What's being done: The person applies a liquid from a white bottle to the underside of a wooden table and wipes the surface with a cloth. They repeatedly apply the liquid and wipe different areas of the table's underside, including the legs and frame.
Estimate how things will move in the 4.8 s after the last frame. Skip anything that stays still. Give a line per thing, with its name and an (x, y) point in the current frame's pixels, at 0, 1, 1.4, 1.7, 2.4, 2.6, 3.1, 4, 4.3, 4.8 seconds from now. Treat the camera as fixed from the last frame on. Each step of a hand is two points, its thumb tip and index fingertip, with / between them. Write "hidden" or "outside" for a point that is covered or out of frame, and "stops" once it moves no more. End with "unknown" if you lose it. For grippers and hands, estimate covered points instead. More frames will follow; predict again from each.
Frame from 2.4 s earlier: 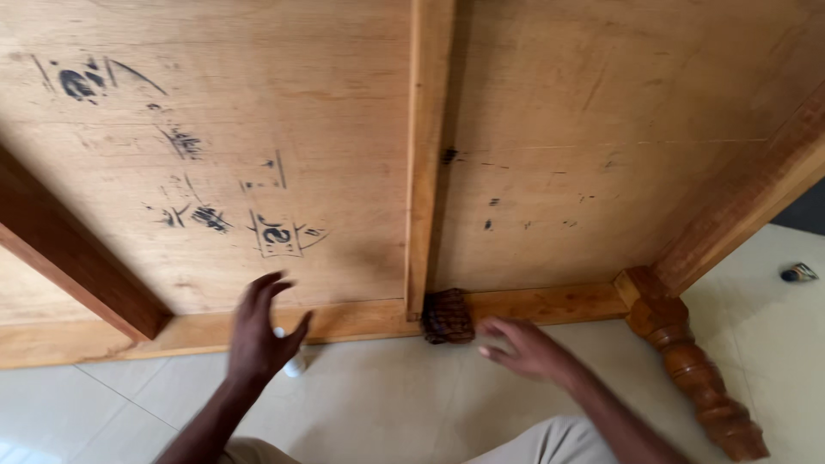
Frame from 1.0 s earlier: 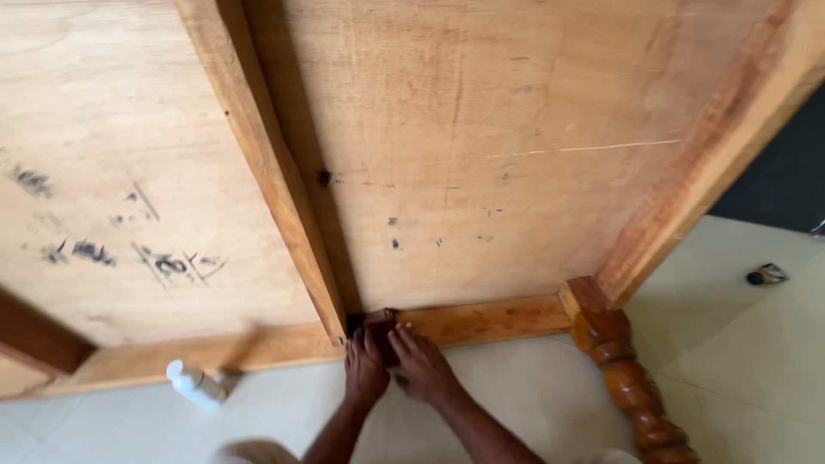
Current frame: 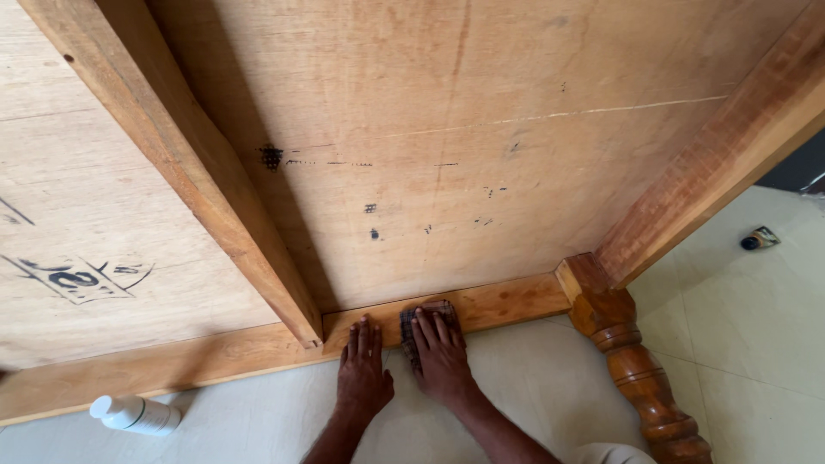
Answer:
dark brown checked cloth: (429, 329) (438, 336) (438, 336) (438, 336) (398, 322) (413, 320) (447, 321) (374, 329) (359, 336) (355, 342)
left hand: (388, 373)/(374, 326) (369, 340)/(347, 299) (372, 347)/(349, 307) (381, 348)/(361, 309) (376, 348)/(361, 320) (380, 356)/(360, 319) (387, 375)/(359, 320) (343, 373)/(324, 353) (316, 374)/(304, 361) (327, 356)/(323, 351)
right hand: (415, 359)/(422, 315) (483, 315)/(497, 285) (544, 307)/(566, 288) (503, 311)/(521, 286) (376, 345)/(382, 314) (389, 341)/(395, 309) (417, 347)/(430, 302) (356, 358)/(348, 326) (335, 367)/(332, 332) (345, 370)/(337, 338)

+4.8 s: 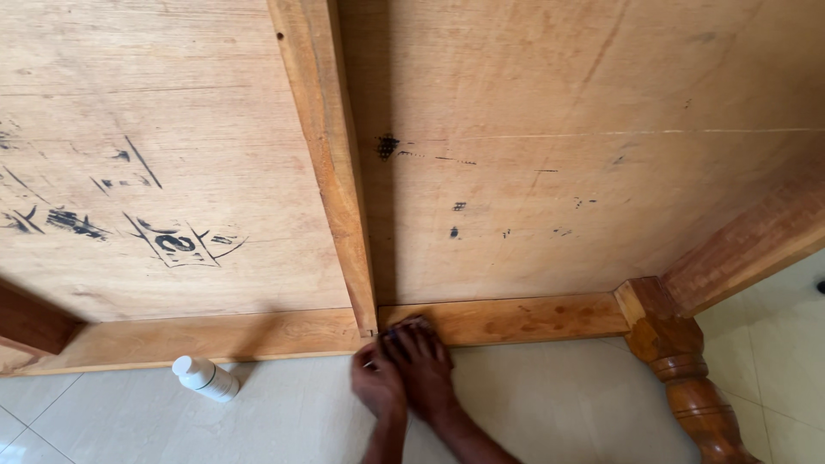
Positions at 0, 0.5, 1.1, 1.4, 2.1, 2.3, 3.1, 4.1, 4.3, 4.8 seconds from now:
dark brown checked cloth: (412, 338) (606, 322) (586, 317) (615, 305) (654, 316) (650, 315) (515, 315) (461, 325) (453, 327) (423, 338)
left hand: (380, 348)/(375, 343) (445, 365)/(431, 322) (461, 369)/(464, 321) (479, 364)/(478, 318) (542, 357)/(558, 319) (546, 358)/(556, 316) (453, 361)/(445, 314) (425, 386)/(412, 332) (412, 384)/(403, 335) (389, 384)/(372, 351)
right hand: (399, 364)/(394, 332) (591, 343)/(588, 306) (580, 336)/(575, 306) (623, 319)/(624, 296) (653, 346)/(637, 311) (650, 342)/(634, 308) (519, 338)/(510, 312) (465, 350)/(450, 321) (441, 360)/(432, 324) (405, 361)/(400, 336)

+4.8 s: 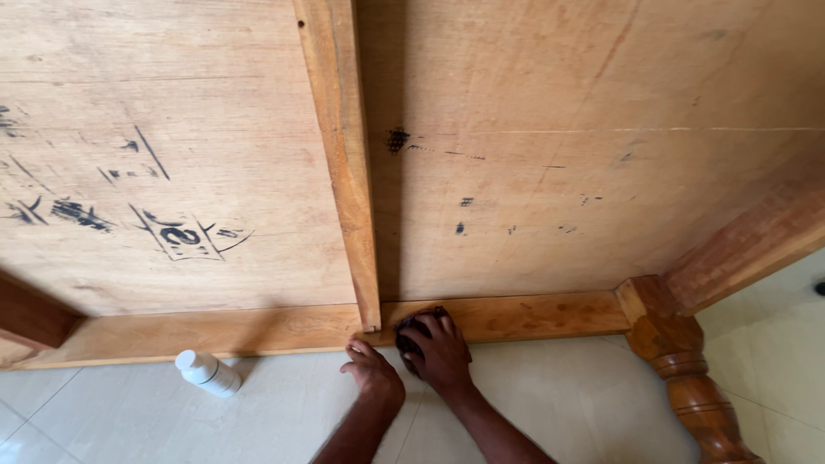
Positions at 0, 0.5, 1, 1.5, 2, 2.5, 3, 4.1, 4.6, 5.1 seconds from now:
dark brown checked cloth: (425, 335) (417, 332) (506, 339) (435, 324) (508, 330) (421, 322) (432, 317) (493, 321) (522, 326) (536, 321)
left hand: (390, 381)/(373, 348) (383, 366)/(368, 347) (415, 376)/(396, 344) (416, 376)/(402, 332) (422, 375)/(407, 330) (408, 374)/(387, 336) (422, 371)/(408, 333) (433, 371)/(411, 321) (438, 374)/(426, 319) (443, 371)/(429, 320)
right hand: (407, 358)/(402, 332) (395, 350)/(396, 330) (491, 341)/(496, 327) (410, 342)/(404, 320) (483, 330)/(488, 307) (391, 333)/(396, 326) (421, 334)/(418, 309) (476, 334)/(474, 309) (492, 337)/(502, 311) (513, 330)/(518, 306)

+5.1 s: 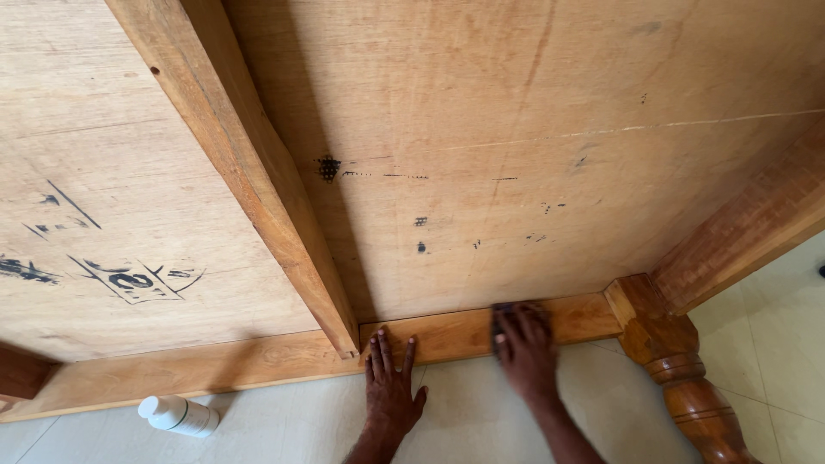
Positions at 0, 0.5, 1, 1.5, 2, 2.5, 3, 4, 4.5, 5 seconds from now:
dark brown checked cloth: (521, 327) (568, 326) (439, 339) (397, 338) (416, 342) (389, 353) (357, 363) (404, 341) (402, 342) (438, 336)
left hand: (427, 388)/(409, 335) (428, 388)/(409, 335) (410, 383)/(386, 344) (397, 397)/(373, 357) (414, 391)/(384, 363) (365, 366)/(363, 372) (338, 365)/(337, 370) (389, 382)/(369, 347) (388, 382)/(365, 346) (398, 375)/(386, 344)
right hand: (498, 339)/(503, 313) (537, 328)/(552, 307) (416, 369)/(413, 336) (377, 374)/(367, 345) (396, 374)/(385, 346) (370, 380)/(355, 361) (352, 396)/(341, 365) (379, 378)/(371, 337) (380, 371)/(371, 337) (419, 362)/(411, 329)

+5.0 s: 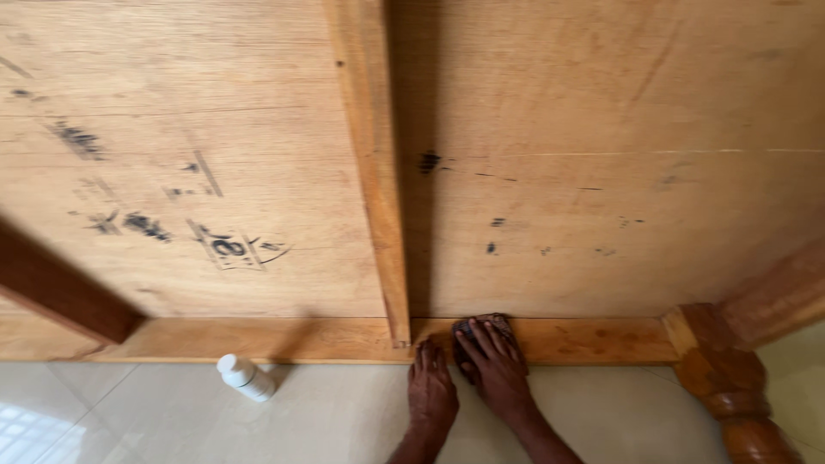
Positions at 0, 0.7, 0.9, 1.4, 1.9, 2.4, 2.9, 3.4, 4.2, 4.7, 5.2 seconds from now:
dark brown checked cloth: (487, 343) (574, 355) (628, 354) (617, 351) (585, 349) (591, 348) (705, 311) (739, 387) (739, 397) (771, 454) (749, 425)
left hand: (444, 376)/(435, 344) (490, 383)/(493, 345) (506, 373)/(515, 341) (507, 368)/(524, 333) (513, 366)/(527, 330) (544, 366)/(550, 324) (609, 360)/(612, 326) (604, 368)/(622, 336) (601, 370)/(620, 334) (601, 370)/(622, 335) (605, 383)/(616, 333)
right hand: (466, 365)/(462, 332) (560, 366)/(557, 335) (602, 360)/(603, 332) (595, 363)/(598, 335) (567, 370)/(557, 336) (580, 373)/(578, 335) (689, 338)/(690, 309) (715, 415)/(707, 365) (722, 418)/(695, 374) outside/(713, 424) (722, 413)/(743, 382)

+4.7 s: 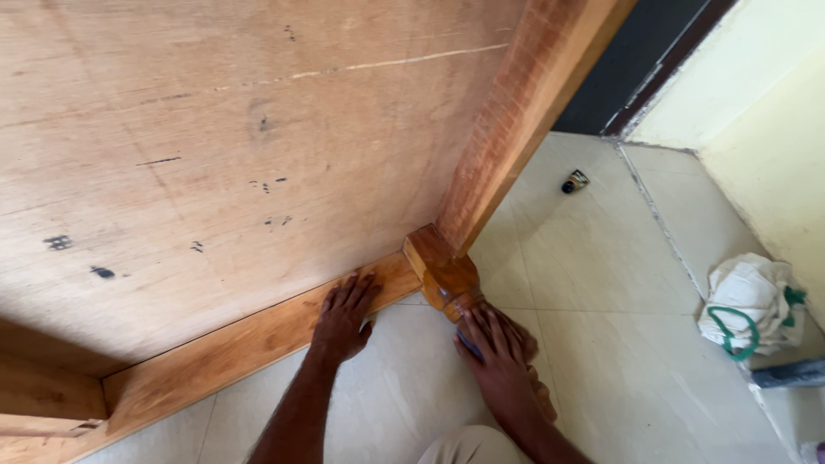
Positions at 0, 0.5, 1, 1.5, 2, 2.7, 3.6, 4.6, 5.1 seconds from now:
dark brown checked cloth: (496, 336) (481, 318) (518, 361) (507, 342) (500, 309) (502, 318) (521, 362) (531, 377) (520, 367)
left hand: (370, 325)/(377, 283) (378, 334)/(374, 282) (459, 360)/(470, 305) (484, 328)/(465, 314) (457, 334)/(457, 328) (451, 324)/(462, 316) (470, 338)/(466, 338) (469, 334)/(488, 344) (487, 346)/(486, 343)
right hand: (475, 362)/(457, 333) (463, 318)/(471, 284) (492, 370)/(512, 328) (492, 346)/(506, 323) (467, 289)/(478, 277) (476, 312)/(490, 285) (514, 390)/(503, 357) (521, 412)/(518, 366) (514, 403)/(508, 351)

